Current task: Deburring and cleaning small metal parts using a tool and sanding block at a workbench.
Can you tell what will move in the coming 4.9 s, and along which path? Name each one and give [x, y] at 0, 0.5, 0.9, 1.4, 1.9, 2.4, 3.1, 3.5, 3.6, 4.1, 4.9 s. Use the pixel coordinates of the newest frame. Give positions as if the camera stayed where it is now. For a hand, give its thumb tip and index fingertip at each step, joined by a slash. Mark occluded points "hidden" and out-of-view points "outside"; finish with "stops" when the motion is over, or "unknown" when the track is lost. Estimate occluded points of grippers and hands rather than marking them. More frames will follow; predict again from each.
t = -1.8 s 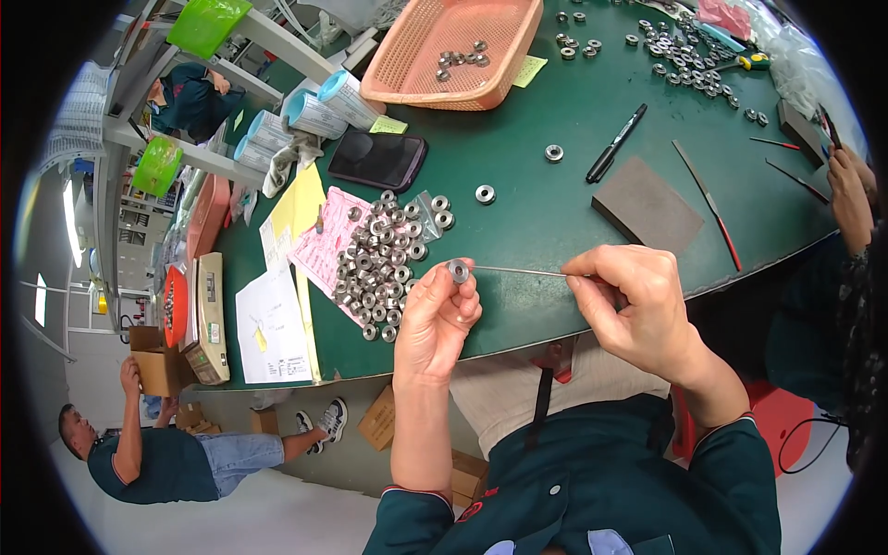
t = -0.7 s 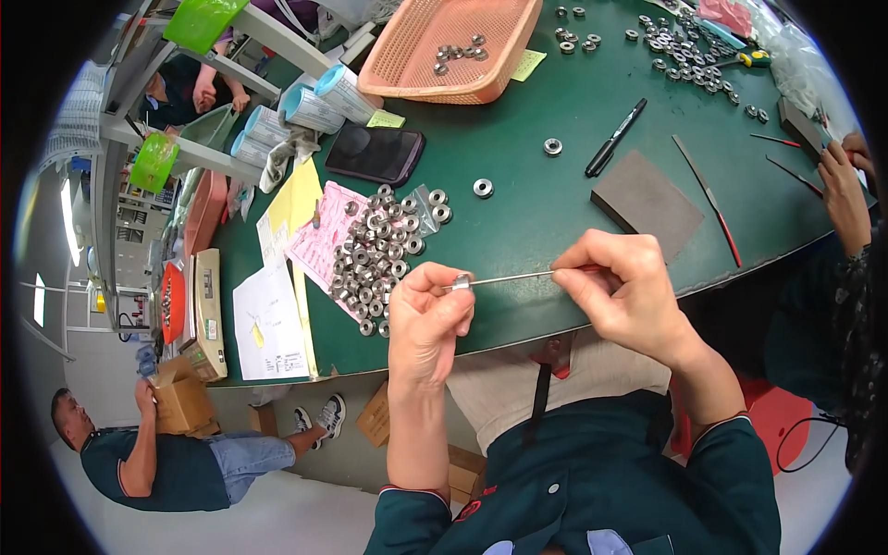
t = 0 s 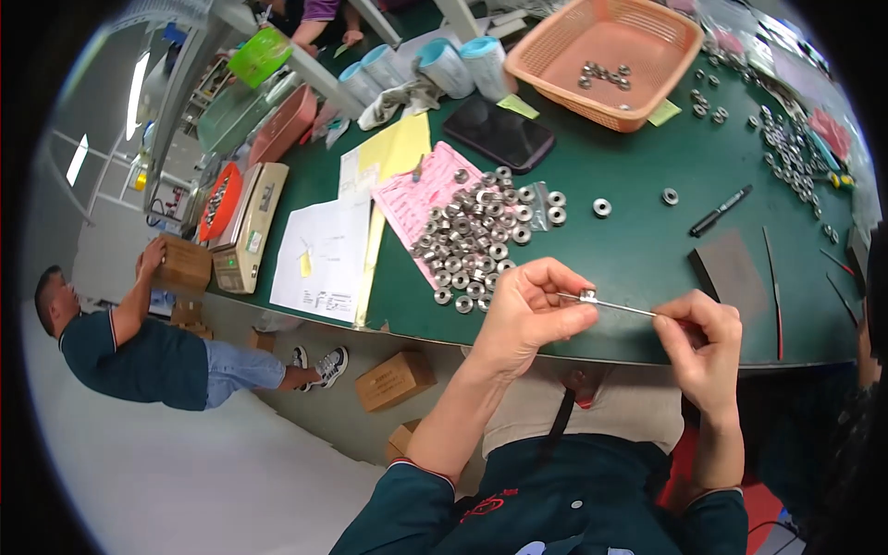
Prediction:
small steel ring bushing: [588, 296] [602, 294] [618, 298] [589, 285] [628, 269] [638, 258] [653, 241] hidden hidden hidden hidden
needle file with red handle: [631, 309] [639, 304] [641, 306] [654, 299] [709, 258] [718, 251] [673, 228] [570, 205] [545, 199] [460, 221] [343, 164]
left hand: [598, 319]/[591, 294] [607, 323]/[599, 296] [616, 322]/[610, 297] [587, 303]/[581, 281] [626, 283]/[622, 265] [627, 295]/[615, 288] [638, 228]/[659, 260] [539, 243]/[576, 266] [502, 246]/[541, 267] [448, 235]/[474, 261] [347, 286]/[331, 256]
right hand: [650, 321]/[654, 324] [652, 316]/[656, 321] [655, 316]/[660, 319] [675, 310]/[679, 317] [708, 277]/[702, 283] [715, 277]/[708, 281] [660, 266]/[655, 251] [569, 259]/[576, 246] [544, 259]/[553, 237] [463, 260]/[469, 233] [343, 195]/[361, 170]

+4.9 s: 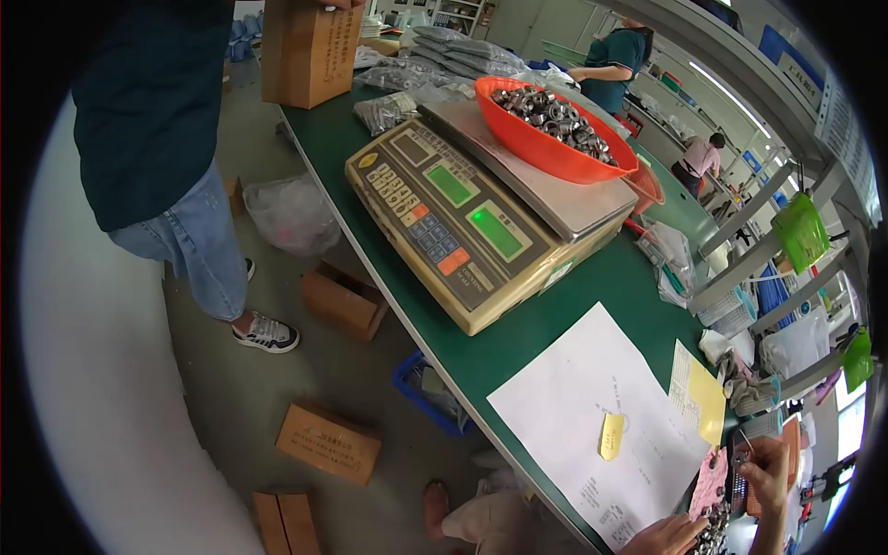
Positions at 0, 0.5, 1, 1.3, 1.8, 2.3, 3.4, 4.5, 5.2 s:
needle file with red handle: [751, 448] [742, 544] outside outside outside outside outside outside outside
left hand: [691, 554]/[708, 522] [681, 547]/[685, 531] outside outside outside outside outside outside outside
right hand: [734, 471]/[738, 455] [731, 554]/[737, 536] outside outside outside outside outside outside outside

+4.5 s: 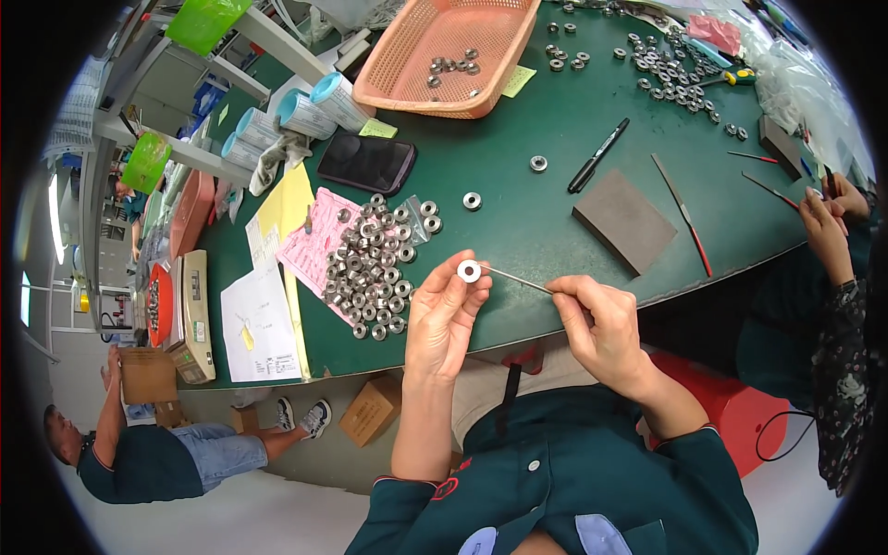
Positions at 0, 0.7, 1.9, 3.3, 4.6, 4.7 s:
needle file with red handle: [541, 289] [534, 289] [536, 251] hidden [541, 230] [541, 230]
gray sanding block: [624, 222] [624, 222] [624, 222] [532, 219] [521, 274] [524, 261]
left hand: [456, 279]/[461, 255] [474, 293]/[452, 258] [449, 280]/[452, 255] [428, 278]/[451, 259] [464, 286]/[445, 265] [463, 283]/[450, 264]
right hand: [558, 296]/[557, 291] [553, 298]/[548, 288] [547, 258]/[547, 251] [529, 264]/[531, 203] [523, 298]/[518, 243] [524, 299]/[519, 241]

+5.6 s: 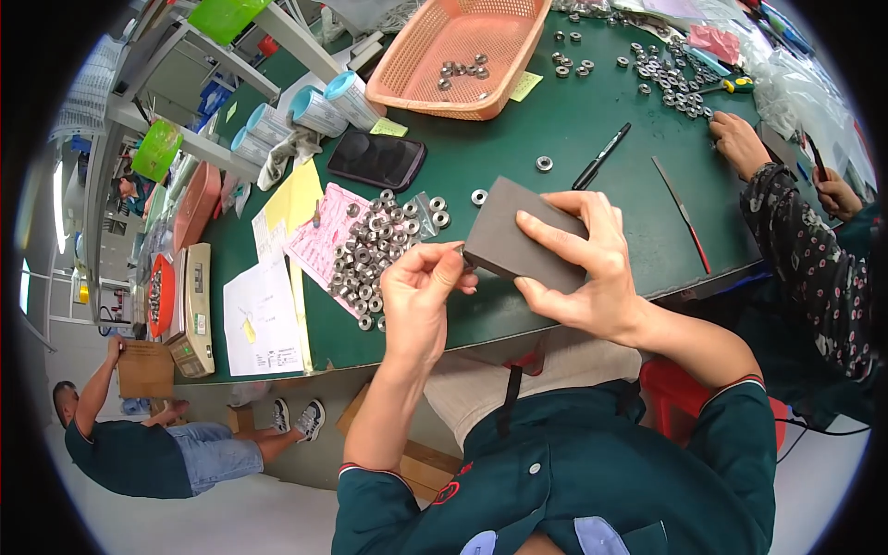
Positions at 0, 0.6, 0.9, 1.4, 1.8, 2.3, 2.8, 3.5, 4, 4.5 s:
small steel ring bushing: [466, 261] [448, 246] [477, 246] [480, 256] [481, 256] [483, 260] [481, 263] [486, 267] [481, 270] [481, 260]
gray sanding block: [527, 239] [572, 202] [599, 202] [593, 213] [592, 213] [623, 211] [632, 218] [552, 251] [553, 235] [551, 246]
left hand: [451, 256]/[457, 251] [442, 250]/[437, 227] [460, 249]/[469, 229] [471, 254]/[478, 239] [468, 257]/[481, 238] [465, 267]/[477, 247] [468, 273]/[472, 251] [482, 277]/[477, 253] [469, 275]/[472, 258] [459, 265]/[476, 252]
right hand: [527, 280]/[524, 219] [572, 217]/[557, 196] [598, 239]/[604, 187] [594, 250]/[597, 197] [593, 250]/[596, 197] [620, 245]/[627, 197] [626, 243]/[634, 199] [559, 292]/[556, 233] [560, 277]/[552, 227] [544, 288]/[549, 228]

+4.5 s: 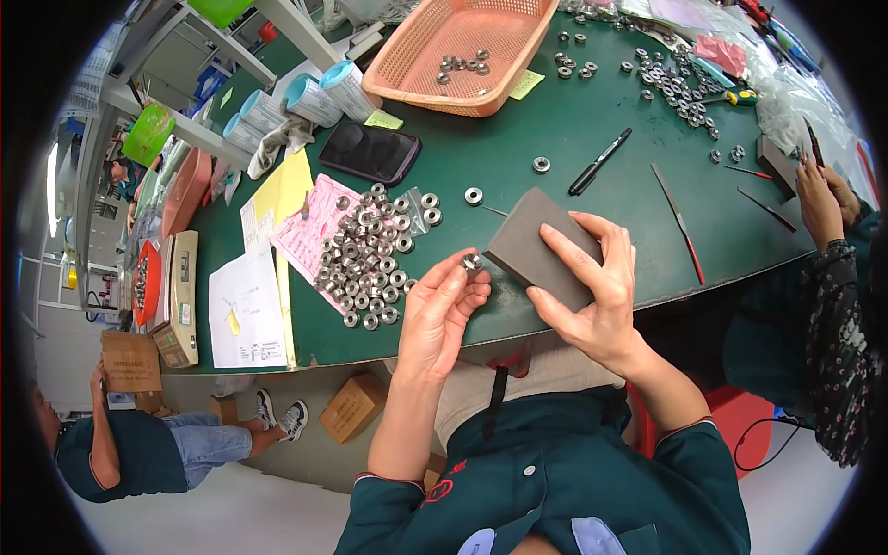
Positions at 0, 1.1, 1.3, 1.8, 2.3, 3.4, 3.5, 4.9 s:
small steel ring bushing: [472, 262] [489, 270] [473, 261] [475, 262] [475, 264] [494, 274] [487, 271] [472, 267]
gray sanding block: [545, 251] [529, 245] [529, 256] [531, 259] [530, 262] [531, 245] [525, 244] [527, 264]
left hand: [449, 266]/[467, 254] [475, 267]/[478, 258] [470, 265]/[474, 256] [473, 268]/[478, 259] stops
right hand: [536, 294]/[544, 233] [517, 285]/[532, 225] [518, 287]/[532, 229] [517, 295]/[535, 236] [514, 294]/[530, 237] [510, 283]/[532, 226] [510, 289]/[531, 231] [512, 301]/[537, 243]

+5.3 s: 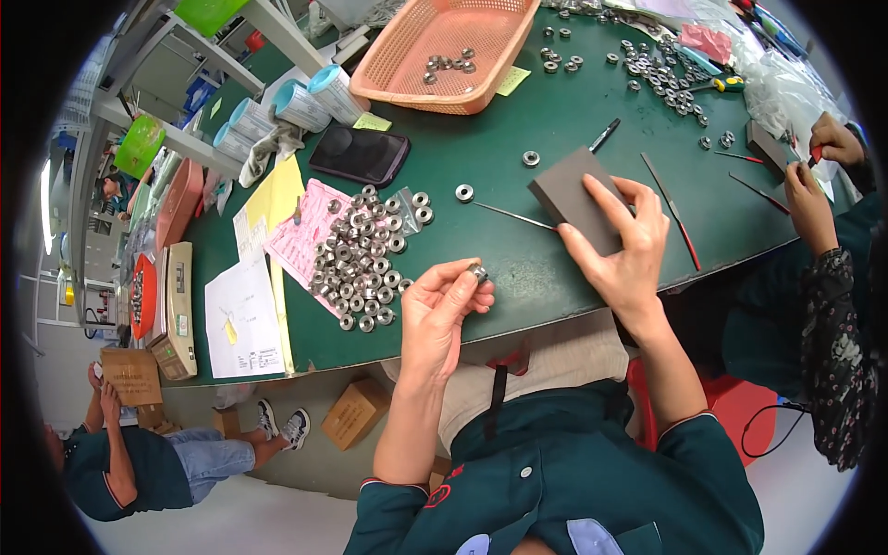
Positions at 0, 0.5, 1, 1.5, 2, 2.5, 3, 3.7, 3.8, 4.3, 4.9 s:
small steel ring bushing: [477, 273] [469, 276] [483, 289] [445, 270] [433, 268] [437, 268] [419, 266] [443, 276] [446, 276] [449, 280] [466, 263]
needle file with red handle: [536, 223] [536, 223] [536, 223] [532, 228] [522, 254] [522, 291] [521, 292] [516, 299] [513, 299] [555, 257] [567, 257]
gray sanding block: [583, 204] [608, 213] stops
left hand: [465, 276]/[472, 262] [453, 281]/[464, 266] [469, 294]/[472, 274] [432, 281]/[441, 255] [416, 278]/[429, 260] [426, 280]/[425, 264] [428, 282]/[410, 263] [447, 286]/[432, 272] [448, 289]/[433, 274] [451, 294]/[437, 271] [467, 278]/[452, 247]
right hand: [568, 232]/[590, 183] [513, 279]/[515, 269] [494, 258]/[503, 256] [556, 253]/[557, 247] [545, 270]/[555, 266] [558, 298]/[548, 293] [552, 304]/[541, 297] [545, 308]/[534, 302] [541, 308]/[530, 302] [582, 279]/[573, 268] [583, 277]/[579, 261]

